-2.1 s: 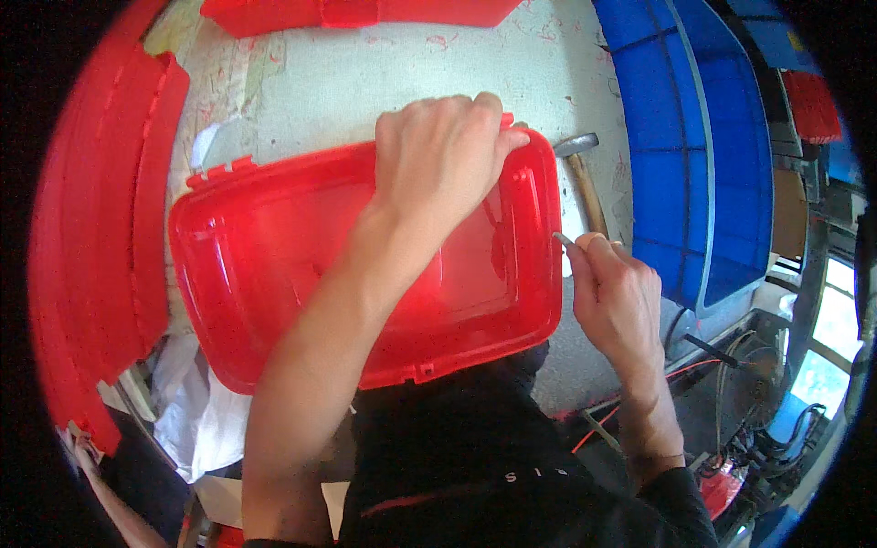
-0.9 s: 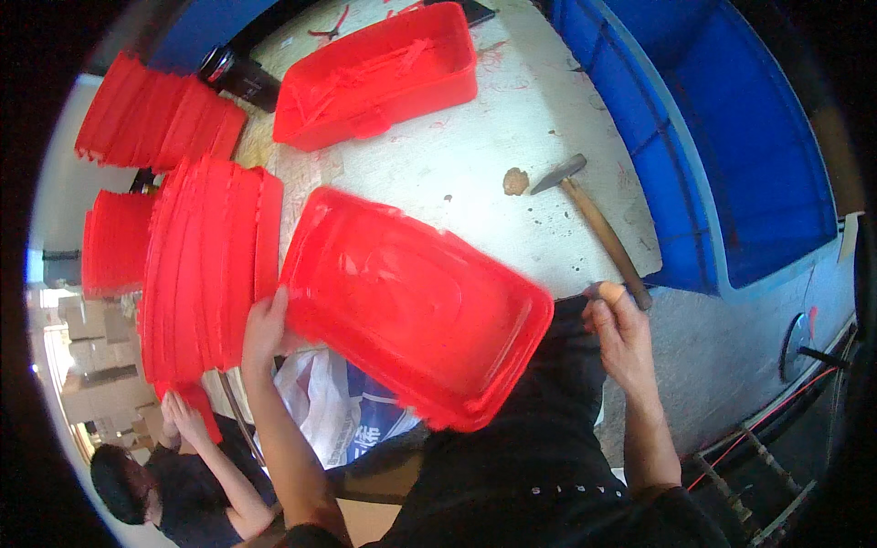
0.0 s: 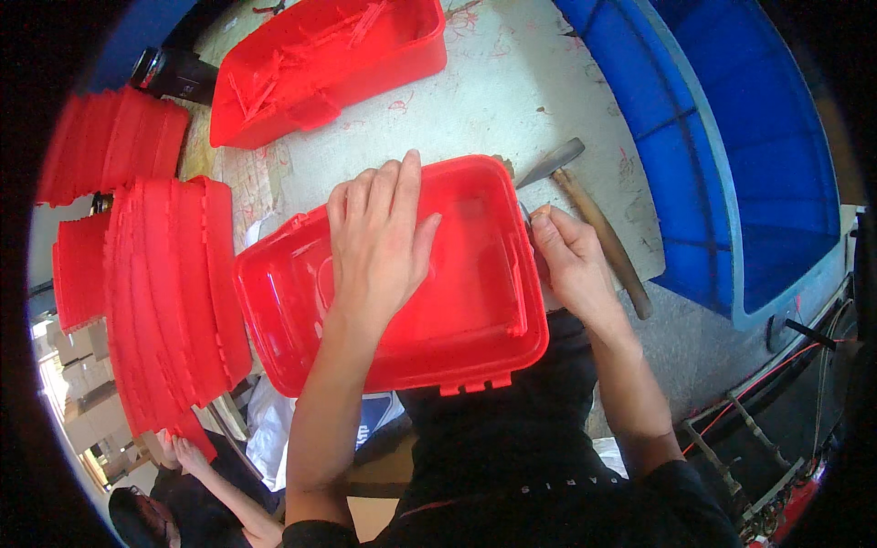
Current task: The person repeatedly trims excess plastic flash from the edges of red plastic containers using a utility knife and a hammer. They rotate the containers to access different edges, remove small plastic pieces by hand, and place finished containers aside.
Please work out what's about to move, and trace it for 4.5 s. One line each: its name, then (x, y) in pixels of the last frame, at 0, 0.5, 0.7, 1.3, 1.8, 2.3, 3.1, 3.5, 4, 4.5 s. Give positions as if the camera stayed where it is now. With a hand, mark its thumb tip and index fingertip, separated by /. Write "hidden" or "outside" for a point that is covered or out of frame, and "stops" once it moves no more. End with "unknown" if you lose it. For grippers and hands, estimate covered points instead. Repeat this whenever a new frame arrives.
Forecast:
red plastic toolbox lid: (397, 278) (400, 280) (402, 278) (424, 301) (422, 292) (415, 283) (343, 241) (361, 213) stops
yellow-handled trimming knife: (528, 219) (554, 311) (544, 404) (570, 241) (573, 359) (564, 317) (584, 203) (579, 147) (603, 180) (567, 170)
left hand: (425, 216)/(409, 157) (422, 222)/(413, 149) (424, 213)/(413, 150) (436, 187)/(414, 183) (433, 183)/(411, 182) (426, 185)/(404, 184) (255, 242)/(252, 165) (480, 352)/(496, 309) (317, 375)/(317, 371) (315, 372)/(314, 366)
right hand: (533, 218)/(528, 247) (557, 318)/(554, 337) (557, 389)/(555, 386) (571, 246)/(584, 250) (582, 363)/(589, 360) (545, 327)/(554, 313) (584, 247)/(590, 232) (576, 162)/(570, 133) (638, 238)/(634, 216) (482, 365)/(467, 358)

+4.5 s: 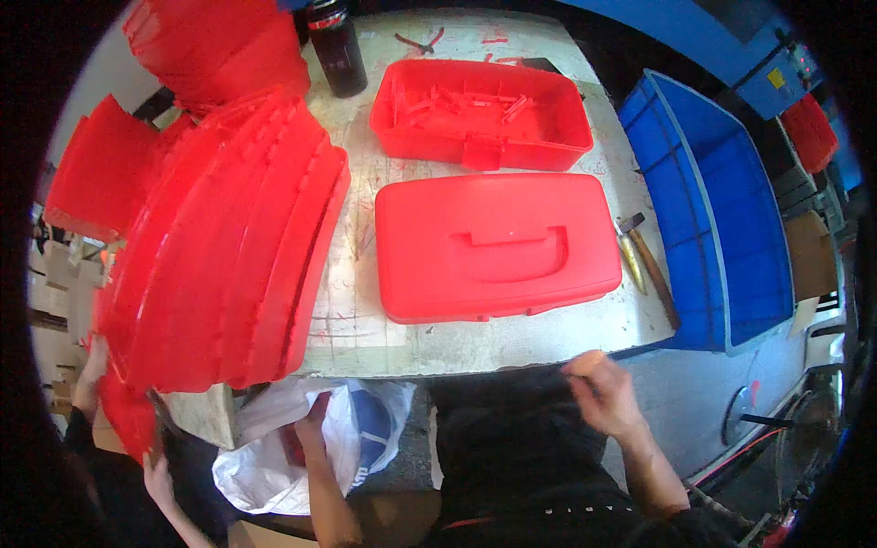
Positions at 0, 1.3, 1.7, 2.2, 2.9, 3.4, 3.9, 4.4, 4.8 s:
red plastic toolbox lid: (496, 247) (529, 340) (523, 347) (529, 350) (532, 340) (571, 318) (560, 312) (533, 373) (527, 362)
yellow-handled trimming knife: (630, 260) (630, 260) (630, 260) (630, 260) (630, 260) (625, 248) (605, 247) (588, 247) (665, 259)
red plastic carry handle: hidden (615, 282) (575, 322) (596, 327) (566, 321) (606, 287) (582, 264) (547, 367) (551, 367)
left hand: (318, 401)/(317, 395) (487, 241)/(467, 218) (526, 237)/(494, 232) (538, 246)/(510, 239) (542, 236)/(515, 229) (531, 249)/(510, 223) (580, 234)/(573, 225) (557, 319)/(546, 318) (551, 403)/(544, 351)
right hand: (572, 382)/(568, 372) (621, 298)/(605, 297) (568, 323)/(562, 323) (590, 323)/(581, 322) (556, 324)/(555, 296) (617, 251)/(633, 236) (610, 238)/(613, 217) (606, 272)/(612, 255) (696, 276)/(687, 270)

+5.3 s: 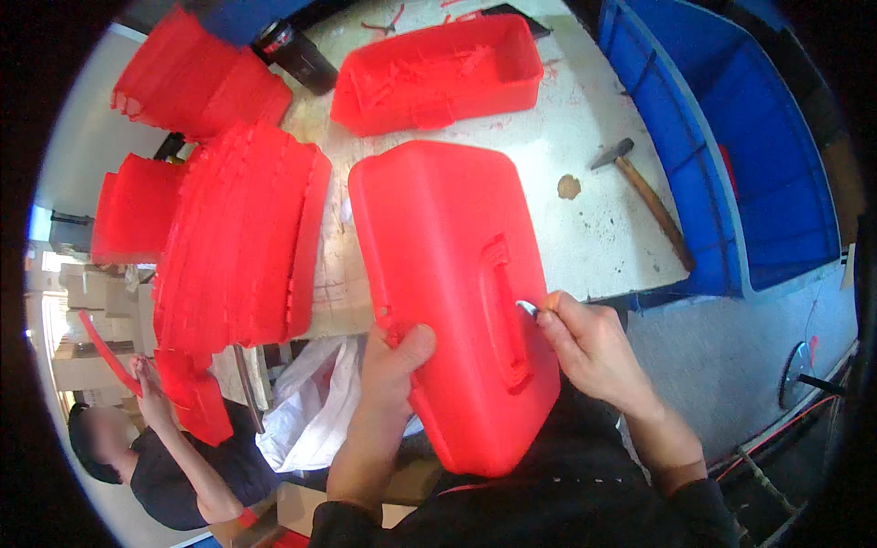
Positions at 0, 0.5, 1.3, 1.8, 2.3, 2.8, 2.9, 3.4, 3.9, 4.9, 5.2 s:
red plastic toolbox lid: (455, 301) (452, 299) (453, 299) (454, 298) (449, 303) (446, 310) (445, 308) (55, 191) (115, 212) (179, 233) (179, 233)
yellow-handled trimming knife: (532, 310) (536, 311) (536, 306) (545, 327) (559, 323) (538, 270) (520, 309) (554, 191) (558, 155) stops
red plastic carry handle: (504, 312) (508, 317) (509, 319) (511, 321) (487, 326) (450, 336) (453, 335) hidden hidden hidden hidden
red plastic toolbox lid: (728, 171) (728, 171) (728, 171) (728, 171) (728, 171) (728, 171) (728, 171) (728, 171) (702, 162) (667, 48) (443, 247)
left hand: (420, 323)/(424, 284) (434, 351)/(433, 303) (437, 355)/(437, 304) (436, 356)/(436, 305) (407, 354)/(414, 307) (368, 342)/(398, 300) (374, 342)/(403, 297) (70, 277)/(65, 246) (177, 207)/(169, 201) (369, 195)/(333, 140) (347, 296)/(323, 263)
right hand: (548, 317)/(545, 316) (543, 318)/(543, 313) (545, 319)/(548, 309) (555, 340)/(555, 332) (543, 352)/(558, 321) (513, 293)/(531, 256) (503, 341)/(523, 293) (562, 250)/(563, 208) (730, 166)/(729, 159) (711, 105)/(707, 78) (546, 322)/(544, 307)

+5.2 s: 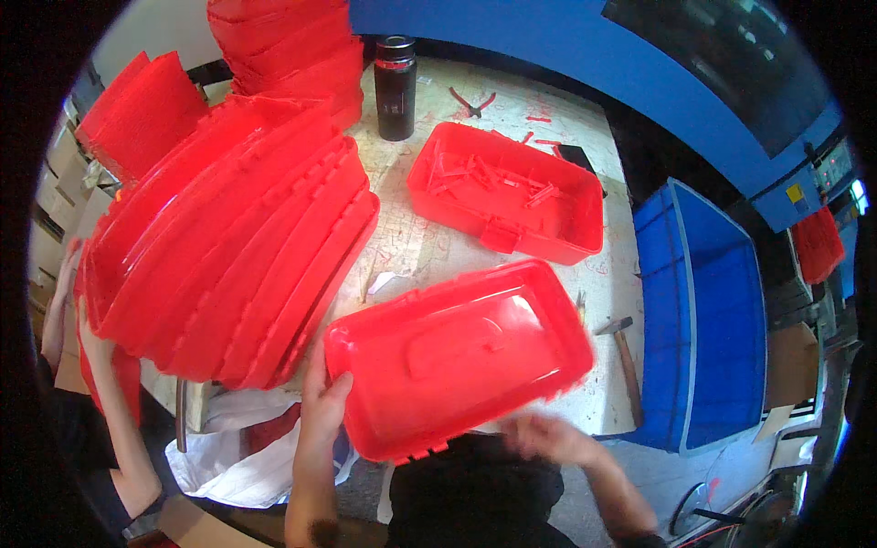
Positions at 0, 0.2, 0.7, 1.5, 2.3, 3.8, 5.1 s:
red plastic toolbox lid: (459, 359) (465, 373) (469, 362) (402, 360) (485, 402) (462, 410) (483, 417)
small red plastic strip: hidden hidden (501, 166) (646, 411) (610, 378) (515, 322) (510, 310)
left hand: (352, 371)/(334, 324) (353, 373)/(338, 328) (358, 375)/(356, 332) (451, 262)/(439, 238) (562, 365)/(586, 351) (502, 336)/(489, 310) (499, 319)/(484, 307)
right hand: (529, 447)/(523, 432) (603, 378)/(594, 379) (502, 177)/(505, 165) (649, 410)/(639, 402) (616, 386)/(606, 391) (523, 333)/(536, 342) (527, 323)/(534, 321)

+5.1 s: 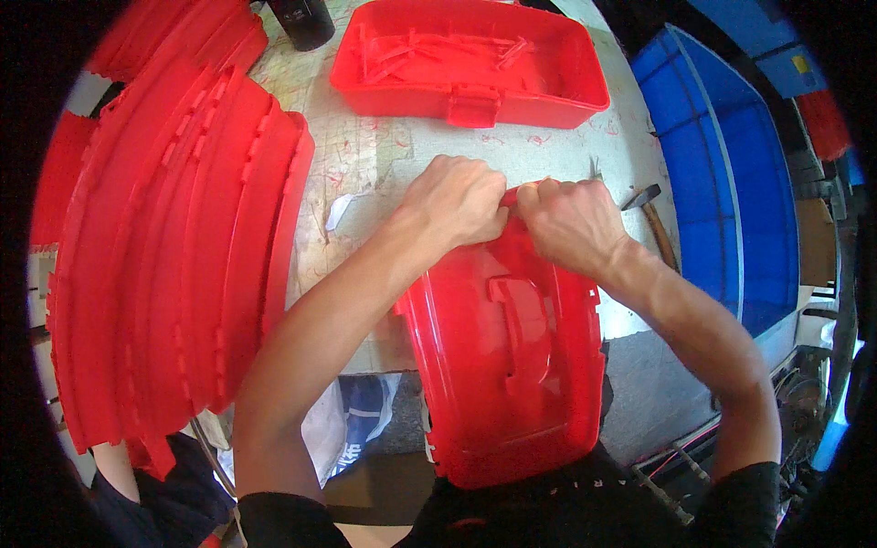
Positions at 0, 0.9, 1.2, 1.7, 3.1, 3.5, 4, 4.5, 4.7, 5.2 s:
red plastic toolbox lid: (507, 342) (504, 332) (496, 334) (498, 326) (470, 286) (519, 221) (491, 212) (486, 323) (499, 328) (513, 328)
small red plastic strip: (508, 199) hidden hidden hidden hidden hidden (587, 208) hidden hidden hidden
small red plastic strip: hidden hidden hidden hidden (606, 31) (597, 192) (671, 309) (519, 188) (490, 193) (503, 206)
left hand: (498, 213)/(475, 203) (482, 201)/(468, 198) (480, 198)/(467, 192) (479, 191)/(459, 186) (377, 179)/(349, 189) (587, 217)/(584, 170) (594, 183)/(618, 167) (482, 192)/(493, 173) (473, 205)/(485, 182) (482, 211)/(466, 200)
right hand: (535, 211)/(543, 207) (526, 207)/(532, 206) (523, 211)/(527, 211) (519, 204)/(523, 199) (596, 33)/(586, 32) (611, 203)/(608, 181) (676, 316)/(670, 310) (552, 216)/(553, 205) (528, 215)/(524, 201) (513, 220)/(529, 222)

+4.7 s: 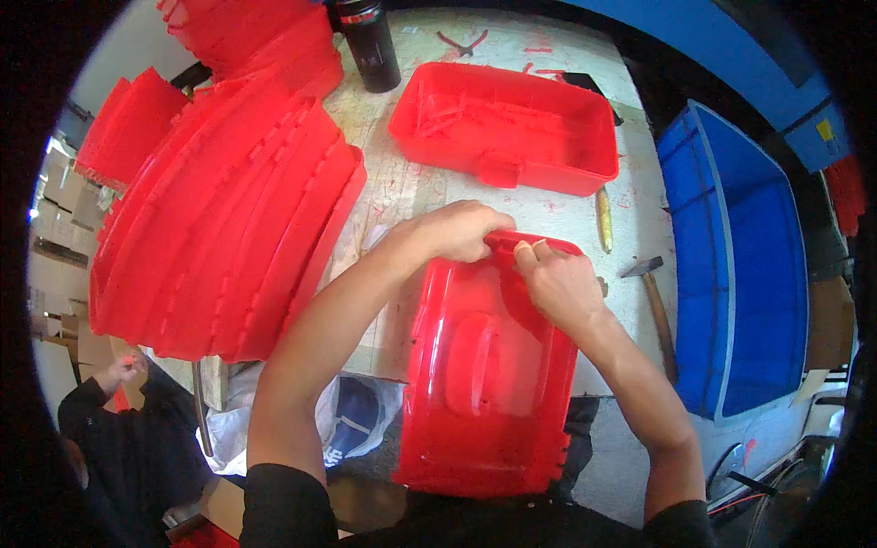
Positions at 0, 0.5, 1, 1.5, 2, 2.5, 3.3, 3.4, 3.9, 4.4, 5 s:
red plastic toolbox lid: (489, 363) (501, 365) (507, 363) (510, 361) (510, 361) (512, 363) (509, 360) (509, 362) (511, 360) (525, 352) (525, 360)
small red plastic strip: (503, 245) (513, 259) (515, 250) (516, 245) (515, 246) (515, 235) (509, 248) (508, 247) (514, 243) (508, 237) (520, 239)
left hand: (487, 254)/(502, 236) (493, 259)/(483, 249) (498, 256)/(490, 248) (497, 249)/(490, 241) (499, 244)/(491, 238) (498, 244)/(491, 237) (495, 247)/(501, 221) (497, 246)/(503, 221) (498, 249)/(504, 230) (493, 240)/(498, 224) (500, 243)/(506, 230)
right hand: (532, 269)/(531, 256) (519, 272)/(534, 277) (532, 263)/(538, 263) (524, 257)/(535, 263) (518, 247)/(528, 263) (519, 242)/(530, 254) (513, 261)/(525, 273) (514, 258)/(523, 273) (522, 252)/(531, 263) (511, 241)/(522, 253) (522, 249)/(539, 253)

